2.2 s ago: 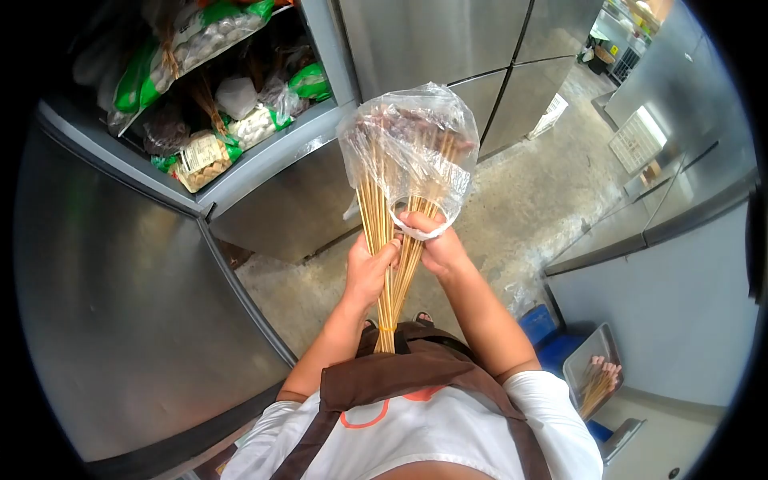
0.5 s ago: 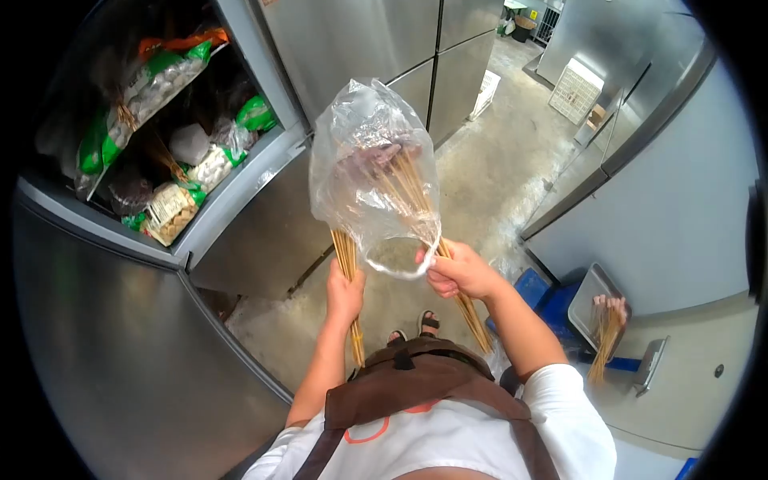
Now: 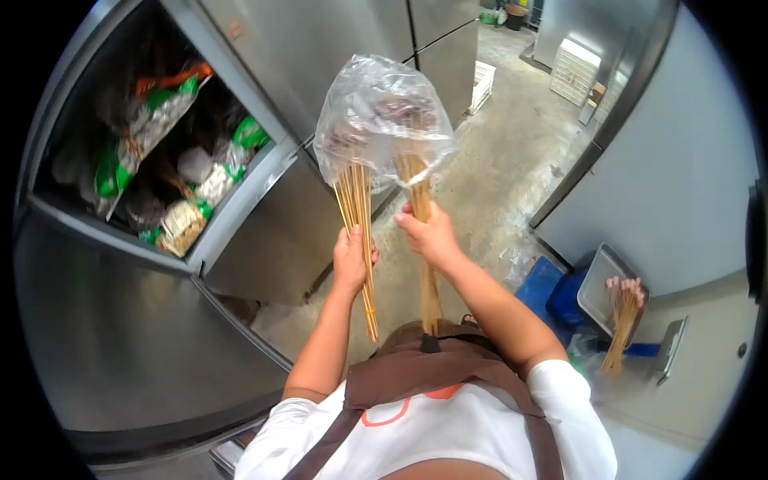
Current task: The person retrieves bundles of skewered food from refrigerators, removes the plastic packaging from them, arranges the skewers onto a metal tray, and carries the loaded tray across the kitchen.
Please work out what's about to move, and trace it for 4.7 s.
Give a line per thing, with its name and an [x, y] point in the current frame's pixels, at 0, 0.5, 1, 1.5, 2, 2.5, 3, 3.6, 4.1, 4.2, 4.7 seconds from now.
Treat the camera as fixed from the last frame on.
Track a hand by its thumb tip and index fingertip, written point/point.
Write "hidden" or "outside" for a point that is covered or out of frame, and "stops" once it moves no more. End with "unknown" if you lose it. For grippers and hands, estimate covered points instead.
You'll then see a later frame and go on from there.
loose bunch of dark meat skewers: [420, 204] [385, 193] [326, 188] [415, 163] [466, 184] [516, 279] [608, 285] [616, 273] [613, 293] [605, 282] [605, 282]
bundle of dark meat skewers in clear plastic bag: [354, 198] [359, 187] [330, 172] [285, 104] [262, 169] [288, 161] [228, 177] [211, 190] [263, 229] [261, 216] [267, 227]
left hand: [353, 225]/[365, 233] [373, 216]/[375, 215] [355, 220]/[359, 219] [350, 212]/[344, 200] [309, 192]/[302, 177] [330, 211]/[309, 191] [245, 212]/[237, 212] [223, 215]/[221, 218] [283, 241]/[280, 243] [292, 228]/[289, 230] [312, 259]/[253, 251]
right hand: [396, 219]/[404, 216] [378, 206]/[384, 205] [350, 220]/[353, 223] [323, 180]/[333, 178] [407, 255]/[411, 251] [488, 296]/[487, 296] [588, 297]/[589, 300] [599, 293]/[603, 298] [583, 278]/[593, 276] [547, 261]/[553, 255] [281, 265]/[274, 241]

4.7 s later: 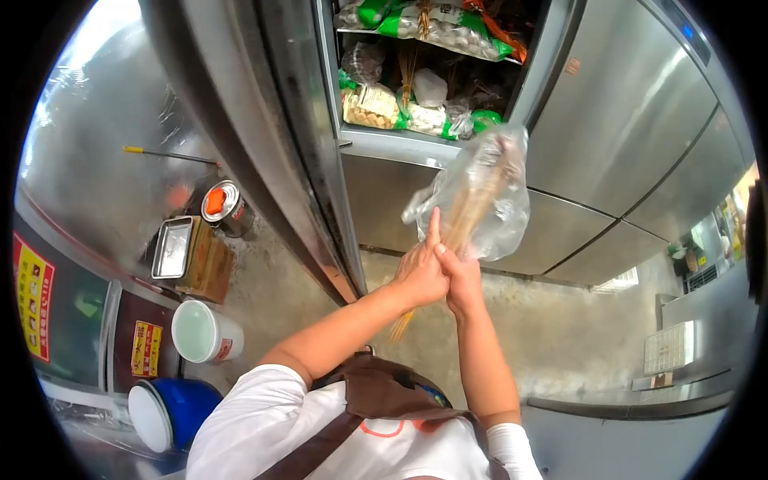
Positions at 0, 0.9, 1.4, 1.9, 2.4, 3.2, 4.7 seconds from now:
bundle of dark meat skewers in clear plastic bag: [462, 216] [507, 316] [494, 313] [447, 396] [432, 356] [426, 355] [391, 288]
left hand: [455, 271]/[433, 213] [457, 342]/[458, 336] [502, 350]/[517, 337] [456, 399]/[482, 359] [459, 349]/[454, 356] [445, 330]/[452, 330] [406, 295]/[410, 272]
right hand: [441, 250]/[450, 227] [478, 341]/[479, 336] [477, 333]/[476, 322] [456, 405]/[463, 390] [470, 334]/[468, 319] [456, 337]/[460, 336] [440, 278]/[439, 270]

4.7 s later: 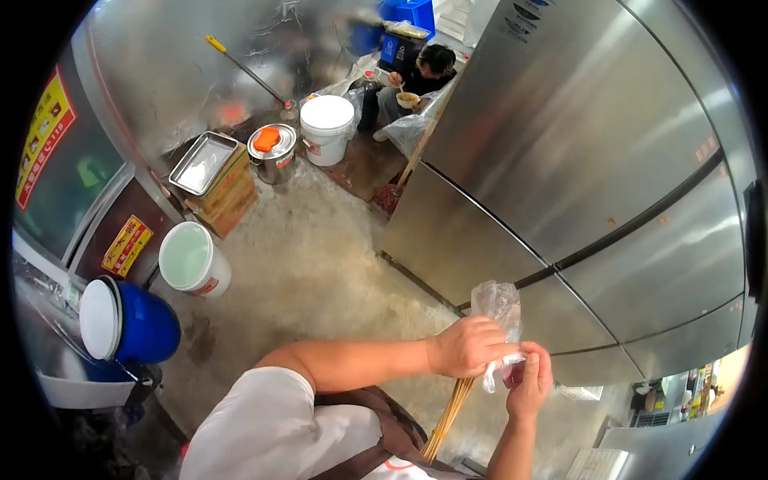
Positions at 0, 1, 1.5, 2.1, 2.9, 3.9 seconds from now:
bundle of dark meat skewers in clear plastic bag: [482, 348] [461, 290] [467, 295] [494, 299] [472, 340] [486, 347]
left hand: [498, 361]/[517, 346] [491, 299]/[516, 267] [488, 289]/[494, 267] [432, 258]/[439, 277] [483, 324]/[485, 321] [487, 326]/[486, 321]
right hand: [525, 356]/[525, 348] [510, 295]/[504, 291] [518, 288]/[517, 288] [554, 303]/[548, 297] [526, 301]/[514, 301] [506, 367]/[498, 366]

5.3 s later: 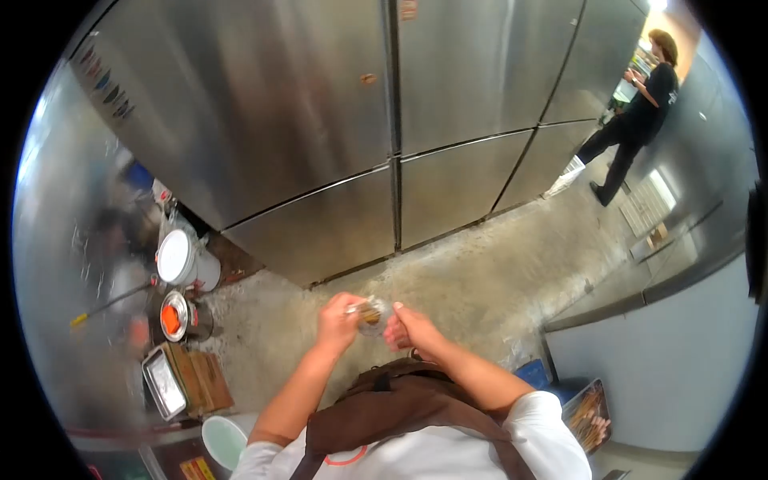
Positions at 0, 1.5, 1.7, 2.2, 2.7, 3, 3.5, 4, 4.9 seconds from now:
bundle of dark meat skewers in clear plastic bag: [372, 316] [499, 287] [497, 283] [521, 267] [511, 218] [384, 230] [261, 229] [255, 138] hidden
upper stainless steel fridge door: [258, 102] [280, 78] [268, 86] [262, 95] [123, 266] [102, 312] [124, 320] [136, 295] [149, 304]
left hand: [364, 303]/[360, 305] [394, 122]/[390, 118] [381, 132]/[381, 123] [383, 138]/[382, 130] [352, 402]/[348, 399] [283, 430]/[279, 432] [218, 426]/[221, 432] [194, 426]/[197, 432] [215, 429]/[212, 439]
right hand: [397, 307]/[385, 323] [516, 345]/[511, 352] [513, 344]/[508, 349] [521, 337]/[518, 345] [492, 287]/[493, 277] [400, 261]/[397, 235] [268, 210]/[253, 207] [249, 118]/[233, 110] [226, 90]/[220, 87]

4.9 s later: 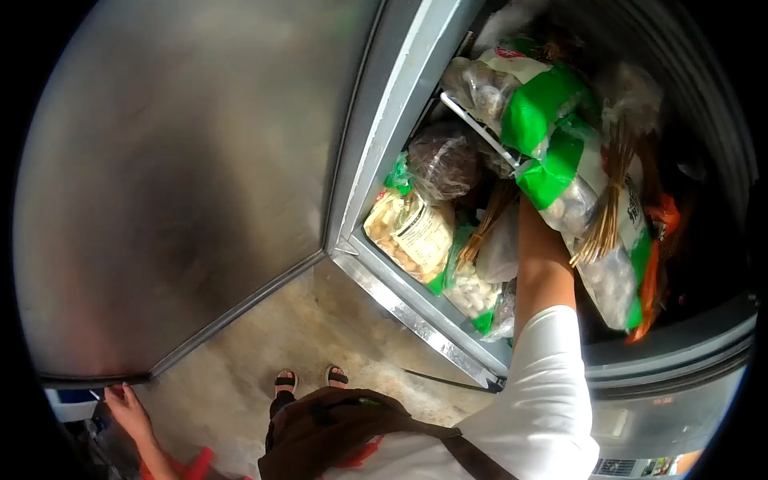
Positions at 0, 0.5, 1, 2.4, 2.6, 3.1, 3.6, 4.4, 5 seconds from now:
upper stainless steel fridge door: [180, 186] [176, 214] [135, 227] [532, 319] [455, 327] [120, 272] [147, 300] [219, 398] [505, 289]
lower stainless steel fridge door: [372, 318] [372, 318] [372, 318] [372, 318] [372, 318] [372, 318] [372, 318] [373, 306] [346, 320]
left hand: [124, 385]/[112, 381] [121, 384]/[118, 386] [127, 400]/[125, 410] outside [179, 464]/[168, 449] outside outside outside outside
right hand: [504, 141]/[502, 127] [508, 153]/[511, 140] [464, 245]/[484, 223] [360, 474]/[360, 460] [308, 467]/[308, 458] [390, 477]/[380, 470] [386, 434]/[391, 425] [473, 389]/[488, 384] [410, 451]/[419, 441]

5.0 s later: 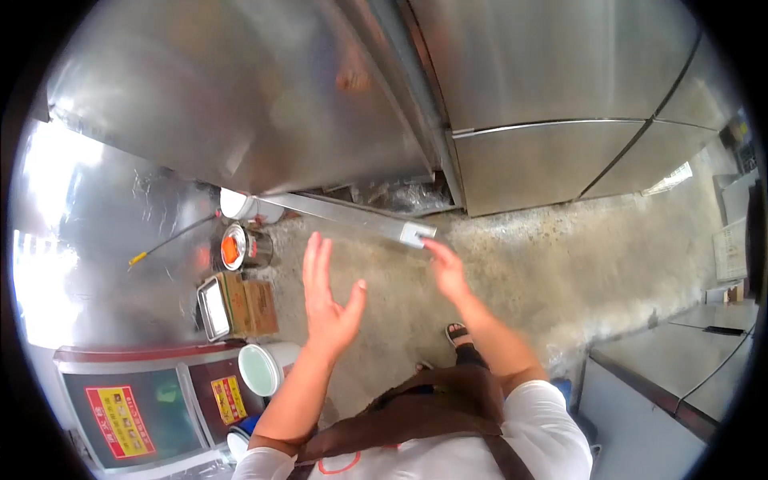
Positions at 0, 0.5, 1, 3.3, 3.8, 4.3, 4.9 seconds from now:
upper stainless steel fridge door: [246, 102] [285, 138] stops
lower stainless steel fridge door: [348, 220] [330, 270] [308, 280] [309, 267] stops
bagged bundle of pale food skewers: hidden hidden hidden hidden hidden [410, 141] [407, 243]
left hand: [363, 289]/[336, 245] [305, 327]/[273, 319] [260, 335]/[243, 322] unknown
right hand: [434, 261]/[424, 243] [379, 328]/[379, 323] [329, 223]/[331, 223] unknown

